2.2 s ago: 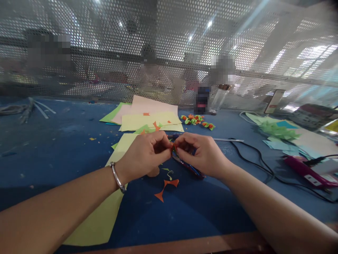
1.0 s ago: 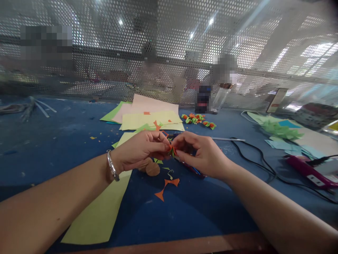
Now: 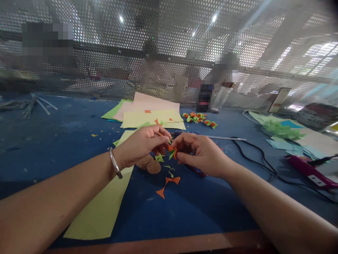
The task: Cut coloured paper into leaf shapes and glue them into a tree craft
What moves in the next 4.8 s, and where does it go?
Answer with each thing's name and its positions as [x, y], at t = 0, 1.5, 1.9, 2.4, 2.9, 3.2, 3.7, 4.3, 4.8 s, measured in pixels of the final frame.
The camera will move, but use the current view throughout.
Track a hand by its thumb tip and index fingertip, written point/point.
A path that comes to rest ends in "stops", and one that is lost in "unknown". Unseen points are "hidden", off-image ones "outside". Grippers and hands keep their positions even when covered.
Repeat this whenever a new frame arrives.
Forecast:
small orange and green paper flower: [172, 150] [178, 142] [176, 142] [174, 143] [174, 144] [174, 146] [175, 145] [174, 144] [173, 143]
left hand: [172, 139]/[170, 140] [175, 145]/[174, 142] [172, 143]/[174, 144] [172, 146]/[169, 145] [174, 146]/[172, 144] [170, 148]/[172, 147] [170, 146]/[172, 148] [167, 146]/[170, 150] [167, 145]/[169, 146]
right hand: [177, 157]/[173, 152] [181, 147]/[180, 142] [180, 147]/[178, 142] [181, 149]/[175, 145] [180, 147]/[176, 146] [179, 148]/[174, 147] [179, 149]/[176, 149] [179, 149]/[174, 148] [179, 148]/[175, 145]

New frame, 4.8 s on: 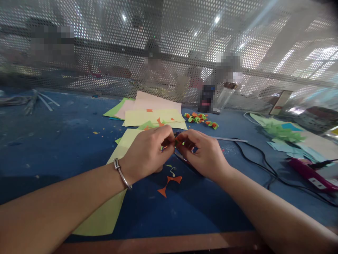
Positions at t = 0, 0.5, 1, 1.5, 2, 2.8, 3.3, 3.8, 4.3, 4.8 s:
small orange and green paper flower: [176, 142] [178, 141] [178, 140] [178, 141] [176, 142] [167, 131] [168, 130] [167, 130] [165, 126] [163, 123]
blue hot glue gun: hidden hidden hidden hidden hidden [196, 141] [194, 140] [193, 139] [195, 137] [218, 111]
orange paper sheet with cut-outs: [160, 123] [160, 123] [160, 123] [160, 123] [160, 123] [160, 123] [160, 123] [160, 123] [160, 123] [179, 127]
left hand: [171, 144]/[173, 145] [172, 144]/[174, 144] [172, 144]/[173, 144] [173, 143]/[174, 144] [173, 146]/[173, 144] [166, 133]/[163, 132] [167, 131]/[162, 130] [167, 130]/[162, 129] [164, 127]/[160, 126] [165, 127]/[159, 125]
right hand: [182, 147]/[178, 144] [185, 145]/[178, 142] [185, 143]/[178, 142] [185, 142]/[177, 143] [183, 146]/[177, 146] [197, 136]/[198, 140] [196, 140]/[197, 140] [196, 142]/[199, 143] [198, 143]/[202, 143] [216, 113]/[216, 118]

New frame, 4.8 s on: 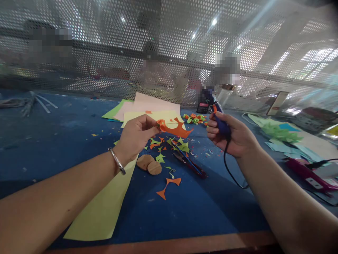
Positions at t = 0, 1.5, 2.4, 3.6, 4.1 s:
blue hot glue gun: [217, 113] [204, 128] [202, 128] [200, 130] [196, 139]
orange paper sheet with cut-outs: [177, 130] [178, 143] stops
right hand: [215, 115]/[214, 120] [199, 142]/[201, 142] [198, 142]/[197, 141] [193, 133]/[202, 142] [195, 138]/[210, 147]

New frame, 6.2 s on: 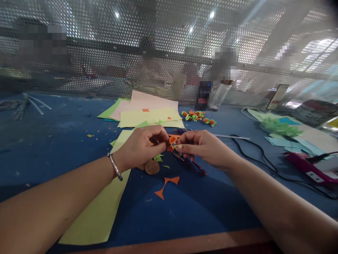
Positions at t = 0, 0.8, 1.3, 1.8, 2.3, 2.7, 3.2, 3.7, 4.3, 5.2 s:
small orange and green paper flower: [172, 141] [174, 143] [174, 143] [171, 140] [171, 139] [172, 138] [172, 138] [172, 138] [172, 137] [209, 121]
thin curly green paper strip: [175, 145] [178, 148] [177, 148] [175, 142] [174, 135] [176, 137] hidden hidden [173, 131] hidden
left hand: [165, 145]/[167, 145] [166, 146]/[169, 147] [166, 146]/[169, 147] [170, 141]/[165, 141] [171, 139]/[165, 139] [169, 141]/[167, 143] [166, 143]/[166, 146] [168, 143]/[166, 145] [169, 139]/[166, 142] [161, 136]/[162, 137]
right hand: [176, 148]/[179, 151] [177, 151]/[177, 152] [177, 149]/[179, 152] [177, 143]/[176, 143] [175, 142]/[176, 141] [177, 141]/[178, 141] [177, 141]/[178, 144] [177, 141]/[177, 143] [177, 141]/[178, 144] [196, 134]/[200, 137]

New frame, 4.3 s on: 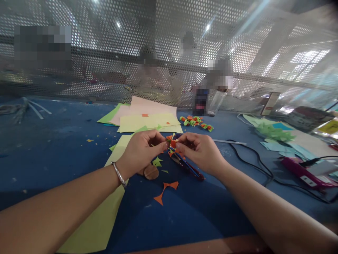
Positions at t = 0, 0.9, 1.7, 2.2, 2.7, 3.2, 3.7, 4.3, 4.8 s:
small orange and green paper flower: [172, 143] [207, 127] [209, 132] stops
orange paper sheet with cut-outs: [173, 151] [173, 151] [170, 146] [164, 138] [162, 139] [167, 142] [157, 132] [152, 125] [151, 125]
left hand: [169, 144]/[165, 147] [160, 141]/[162, 143] [164, 148]/[162, 128] [165, 138]/[163, 138] unknown
right hand: [176, 146]/[177, 149] [194, 139]/[198, 142] [178, 146]/[176, 145] [176, 145]/[177, 143] [182, 140]/[180, 139] [176, 148]/[177, 150] [178, 142]/[181, 147] [147, 174]/[149, 160] [149, 175]/[147, 165]

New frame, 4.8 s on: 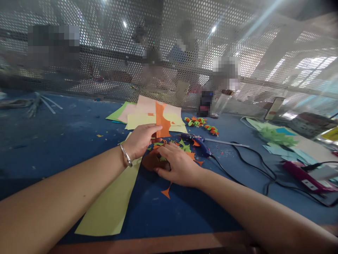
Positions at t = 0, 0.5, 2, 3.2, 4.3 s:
orange paper sheet with cut-outs: [162, 122] [163, 124] [177, 131] [177, 129] [169, 119]
round wooden disc: [161, 167] [169, 164] [179, 143] [178, 142] [168, 133]
left hand: [165, 127]/[162, 130] [166, 129]/[164, 135] [181, 138]/[184, 143] [183, 145]/[187, 143] [173, 132]/[170, 132]
right hand: [158, 169]/[156, 160] [169, 167]/[166, 159] [181, 140]/[183, 142] [181, 141]/[183, 141] [190, 165]/[196, 164]

